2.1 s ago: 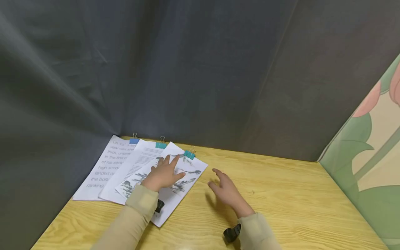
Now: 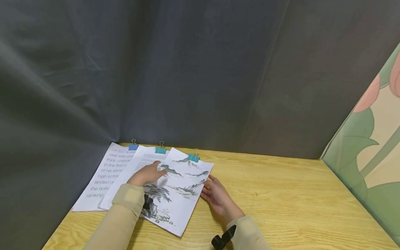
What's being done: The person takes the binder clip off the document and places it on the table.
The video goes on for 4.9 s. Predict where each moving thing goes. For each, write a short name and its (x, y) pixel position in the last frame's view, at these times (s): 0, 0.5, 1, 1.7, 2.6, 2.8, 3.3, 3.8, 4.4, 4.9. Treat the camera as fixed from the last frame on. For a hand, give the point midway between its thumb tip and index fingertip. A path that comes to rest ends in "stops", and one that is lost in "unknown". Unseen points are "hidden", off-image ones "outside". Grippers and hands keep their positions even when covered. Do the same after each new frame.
landscape painting paper stack: (175, 190) (185, 192) (198, 194) (213, 197) (228, 202) (230, 203) (240, 207) (250, 208) (258, 209) (260, 209)
teal binder clip: (194, 158) (200, 158) (208, 159) (214, 162) (226, 165) (228, 165) (235, 168) (243, 168) (248, 168) (254, 169)
left hand: (167, 166) (175, 167) (184, 173) (198, 180) (213, 176) (214, 177) (219, 175) (225, 178) (229, 180) (231, 180)
right hand: (211, 179) (218, 181) (231, 180) (243, 183) (258, 187) (259, 187) (269, 190) (279, 192) (287, 193) (283, 174)

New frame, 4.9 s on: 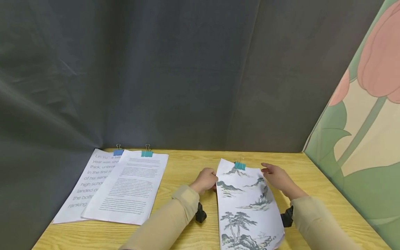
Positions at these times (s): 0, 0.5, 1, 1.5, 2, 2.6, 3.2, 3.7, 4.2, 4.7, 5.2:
landscape painting paper stack: (247, 205) (242, 202) (247, 202) (248, 200) (246, 198) (246, 199) (248, 196) (249, 197) (251, 199) (253, 202) (260, 205)
teal binder clip: (240, 165) (245, 163) (242, 161) (244, 161) (245, 160) (246, 160) (244, 159) (245, 156) (258, 156) (282, 170) (291, 180)
left hand: (219, 178) (223, 180) (220, 178) (221, 178) (221, 177) (221, 178) (221, 178) (221, 179) (221, 180) (227, 180) (229, 182)
right hand: (267, 169) (254, 154) (261, 147) (250, 153) (250, 152) (250, 153) (248, 154) (251, 151) (265, 148) (287, 160) (296, 170)

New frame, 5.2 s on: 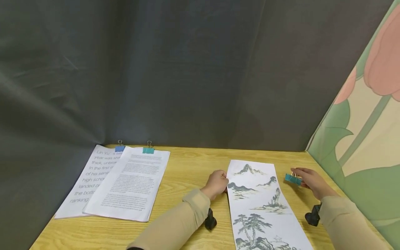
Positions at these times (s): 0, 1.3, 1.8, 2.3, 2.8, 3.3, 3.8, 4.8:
left hand: (231, 180) (240, 181) (233, 174) (222, 170) (202, 163) (191, 164) (180, 162) (155, 164)

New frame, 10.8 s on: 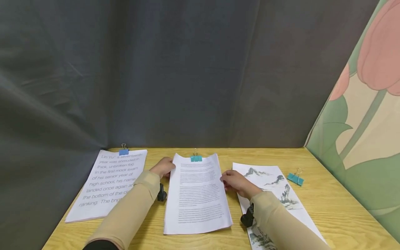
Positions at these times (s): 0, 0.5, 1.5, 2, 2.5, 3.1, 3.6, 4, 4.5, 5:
small-print paper stack: (197, 192) (202, 196) (213, 200) stops
teal binder clip: (196, 158) (203, 160) (209, 162) (208, 162) (208, 161) (209, 161) (208, 160) (208, 160) (211, 151) (218, 153)
left hand: (179, 167) (185, 167) (192, 172) (191, 172) stops
right hand: (224, 180) (229, 179) (232, 160) (222, 156) (214, 149) (211, 148) (211, 152) (210, 152) (217, 143) (224, 145)

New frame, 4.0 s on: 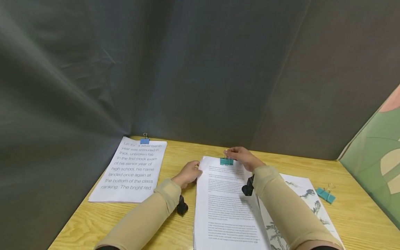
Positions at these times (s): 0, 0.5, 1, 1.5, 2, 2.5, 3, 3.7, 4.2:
teal binder clip: (227, 161) (231, 152) (238, 155) (238, 159) stops
left hand: (207, 171) (206, 172) (206, 172) (206, 172) (206, 169) (202, 168) (196, 166) (186, 154) (172, 152)
right hand: (230, 153) (238, 145) (246, 147) (245, 150) (244, 150) (246, 150) (244, 152) (229, 154) (216, 155)

